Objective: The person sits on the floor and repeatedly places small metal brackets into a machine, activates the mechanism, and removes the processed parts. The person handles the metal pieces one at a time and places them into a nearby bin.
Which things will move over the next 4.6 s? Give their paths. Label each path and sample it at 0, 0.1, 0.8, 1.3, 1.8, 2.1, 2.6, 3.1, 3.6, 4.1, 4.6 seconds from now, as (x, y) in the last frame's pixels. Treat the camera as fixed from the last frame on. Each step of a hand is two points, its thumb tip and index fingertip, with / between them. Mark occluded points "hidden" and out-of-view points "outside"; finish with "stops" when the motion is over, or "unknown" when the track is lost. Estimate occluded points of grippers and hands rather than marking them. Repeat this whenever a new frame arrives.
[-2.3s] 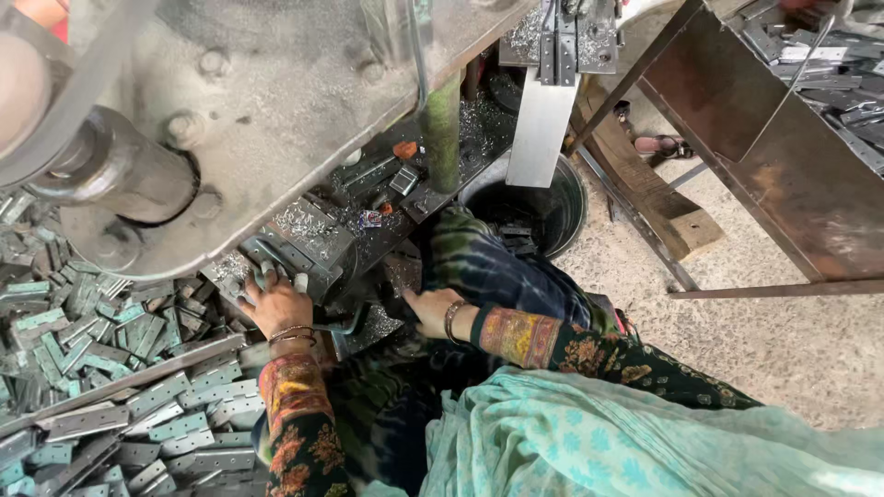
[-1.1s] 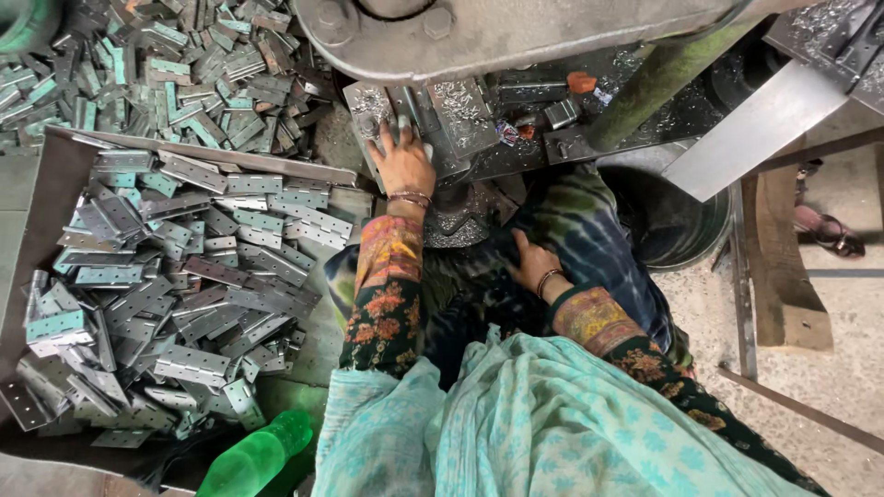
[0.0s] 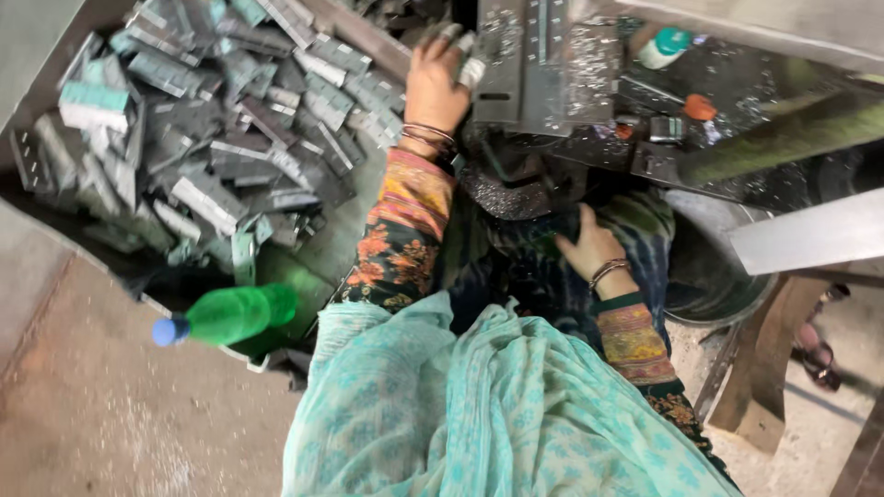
steel hinge with holes: hidden hidden (412, 130) (394, 127) (548, 88) (535, 97) (531, 84) (533, 66) (535, 58) stops
black wrapped machine lever: (564, 214) (560, 217) (558, 217) (559, 206) (562, 208) (561, 212) (558, 218) (558, 220) (556, 223) (553, 229) (558, 216)
left hand: (459, 81)/(463, 50) (406, 94)/(406, 66) (402, 143)/(379, 110) (373, 139)/(359, 108) (523, 123)/(545, 102) (534, 143)/(547, 122) (521, 126)/(519, 108) (522, 119)/(519, 98) (531, 105)/(525, 86) (530, 108)/(525, 83) (525, 98)/(520, 79)

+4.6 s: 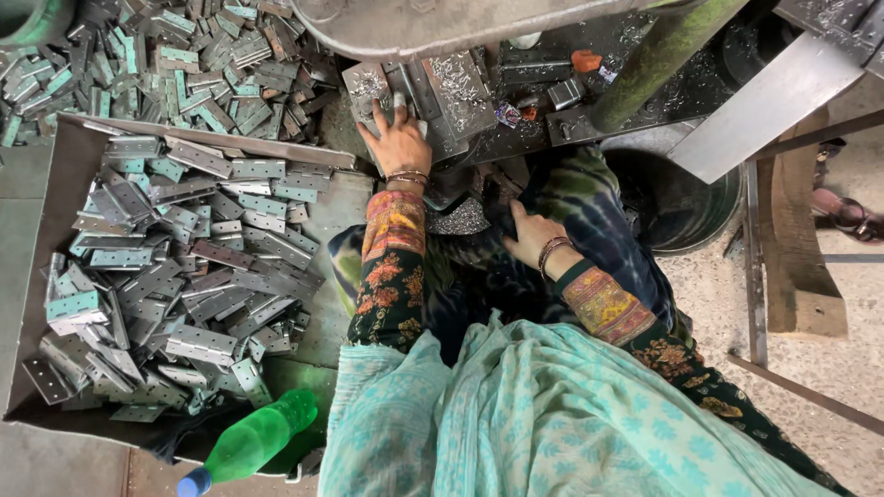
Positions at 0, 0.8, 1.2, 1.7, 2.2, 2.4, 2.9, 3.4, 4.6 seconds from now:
steel hinge with holes: (409, 97) (412, 100) (409, 96) (410, 91) (409, 92) (410, 85) (406, 86) (411, 87) (416, 128)
left hand: (418, 130)/(408, 117) (419, 130)/(411, 115) (421, 126)/(408, 107) (424, 128)/(415, 116) (411, 125)/(407, 114) (412, 121)/(409, 109) (406, 102)/(401, 91) (409, 104)/(406, 93) (426, 158)/(421, 139)

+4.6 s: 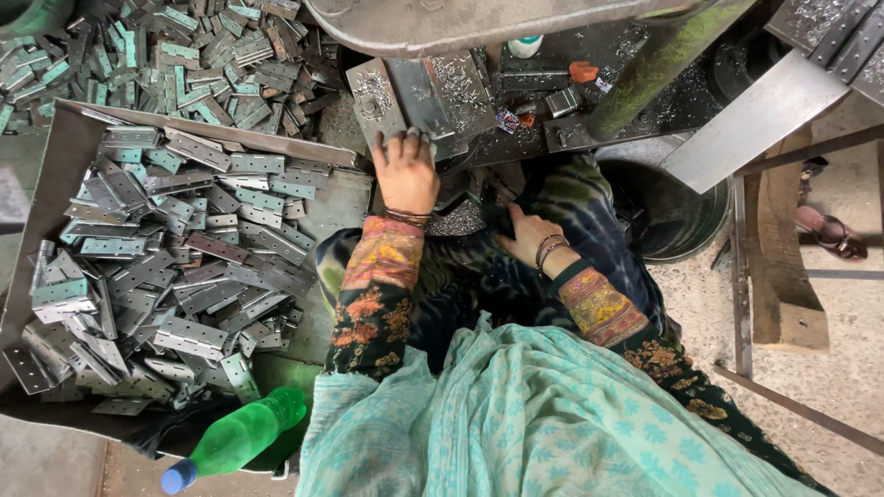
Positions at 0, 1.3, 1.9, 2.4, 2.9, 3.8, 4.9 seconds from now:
left hand: (425, 157)/(421, 138) (379, 154)/(356, 128) (266, 382)/(237, 365) (365, 374)/(345, 339) (350, 266)/(334, 242) unknown
right hand: (500, 241)/(515, 203) (467, 229)/(459, 210) (388, 386)/(357, 361) (382, 376)/(359, 344) (410, 306)/(403, 299) (440, 424)/(409, 417) (498, 336)/(489, 322)

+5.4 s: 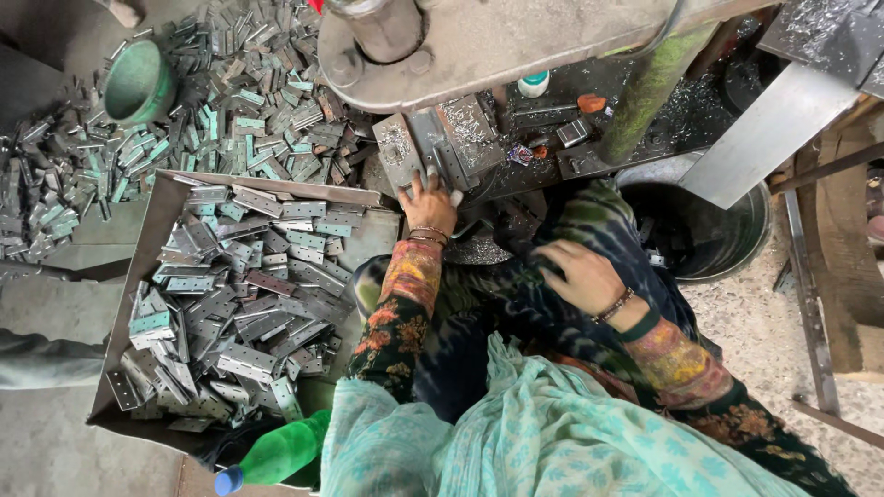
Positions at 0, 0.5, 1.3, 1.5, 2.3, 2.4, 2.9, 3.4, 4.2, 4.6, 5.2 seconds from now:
steel hinge with holes: (442, 164) (445, 155) (448, 153) (447, 147) (439, 134) stops
steel hinge with holes: hidden hidden hidden hidden hidden hidden (314, 287) (319, 262) (419, 174) (455, 175) (448, 159)
black wrapped machine lever: (519, 242) (521, 248) (530, 261) (528, 259) (524, 253) (519, 250) (516, 250) (515, 256) (513, 241) stops
left hand: (453, 196)/(442, 184) (451, 183)/(443, 178) (450, 178)/(445, 158) (453, 169)/(442, 153) (446, 179)/(437, 163) (430, 185)/(419, 172) (333, 299)/(322, 294) (345, 274)/(319, 269) (402, 194)/(375, 170) (462, 209)/(450, 187) (462, 188)/(447, 183)
right hand: (544, 275)/(538, 254) (527, 276)/(533, 238) (536, 283)/(543, 245) (535, 280)/(542, 240) (527, 275)/(537, 237) (524, 277)/(535, 239) (516, 274)/(525, 234) (511, 274)/(521, 235) (519, 269)/(529, 227) stops

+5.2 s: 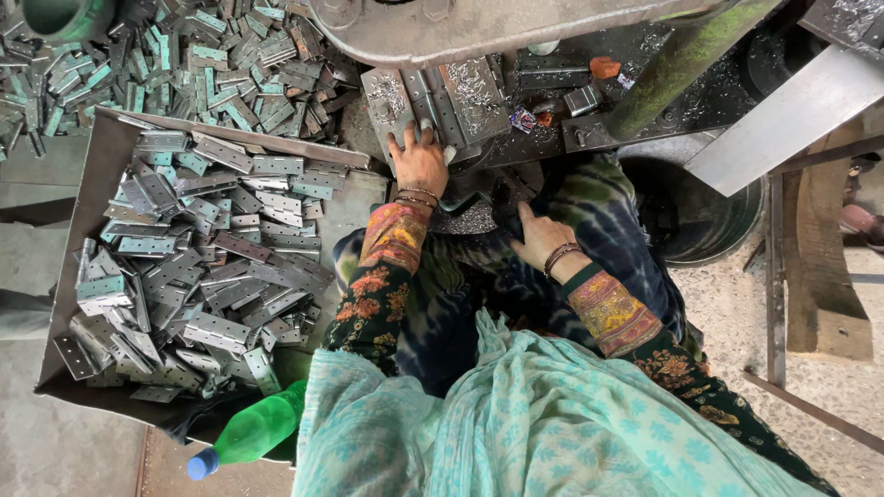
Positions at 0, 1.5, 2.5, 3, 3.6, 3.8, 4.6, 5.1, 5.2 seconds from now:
steel hinge with holes: (434, 119) (427, 100) (418, 99) (422, 100) (440, 127) (428, 135) (459, 132) (445, 119) (442, 113)
black wrapped machine lever: (507, 215) (514, 221) (518, 216) (507, 204) (511, 205) (516, 199) (520, 223) (512, 213) (517, 221)
left hand: (449, 152)/(432, 145) (435, 122)/(422, 107) (428, 119)/(419, 100) (437, 148)/(428, 133) (440, 161)/(436, 146) (430, 160)/(426, 136) (439, 152)/(427, 127) (459, 157)/(443, 137) (457, 154)/(442, 137)
right hand: (515, 245)/(525, 200) (523, 248)/(533, 208) (519, 247)/(532, 212) (517, 242)/(527, 202) (516, 241)/(529, 201) (512, 222)/(529, 191) (482, 178)/(464, 151) (516, 237)/(519, 196) (523, 251)/(529, 208)

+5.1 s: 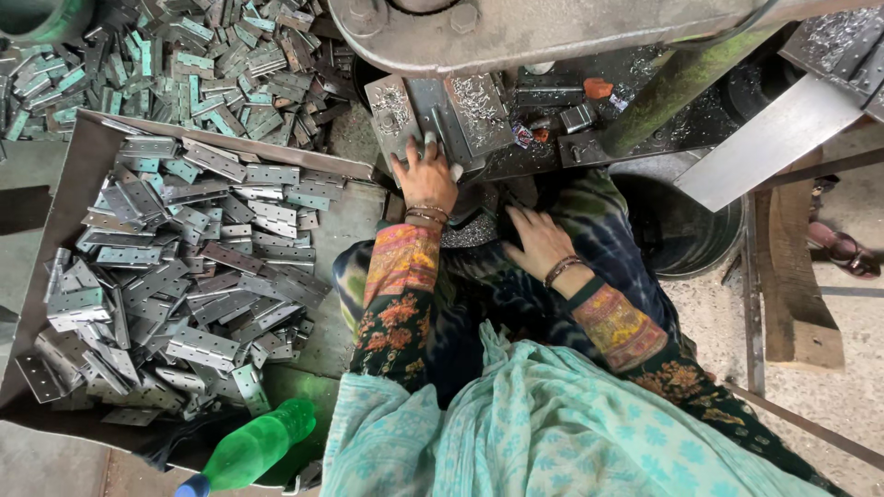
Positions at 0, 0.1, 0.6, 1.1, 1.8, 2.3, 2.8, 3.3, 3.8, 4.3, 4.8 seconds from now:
steel hinge with holes: (439, 131) (437, 126) (434, 127) (433, 123) (428, 109) (423, 101) (426, 101) (420, 96) stops
brownish steel hinge: hidden hidden hidden hidden hidden hidden hidden hidden (267, 282) (263, 278) (304, 245)
black wrapped machine lever: (504, 224) (508, 232) (507, 230) (509, 242) (511, 244) (509, 241) (510, 233) (510, 242) (510, 234) stops
left hand: (453, 169)/(437, 149) (451, 166)/(436, 148) (445, 165)/(435, 157) (448, 163)/(435, 155) (444, 149)/(430, 133) (430, 137)/(423, 120) (436, 147)/(429, 131) (434, 145)/(425, 119) (324, 244)/(309, 228) (318, 286)/(287, 280) (301, 255)/(275, 253)
right hand: (508, 248)/(511, 208) (514, 261)/(520, 219) (514, 260)/(524, 221) (513, 262)/(524, 229) (513, 260)/(525, 225) (511, 260)/(524, 225) (517, 258)/(528, 221) (511, 261)/(525, 224) (507, 256)/(520, 216) stops

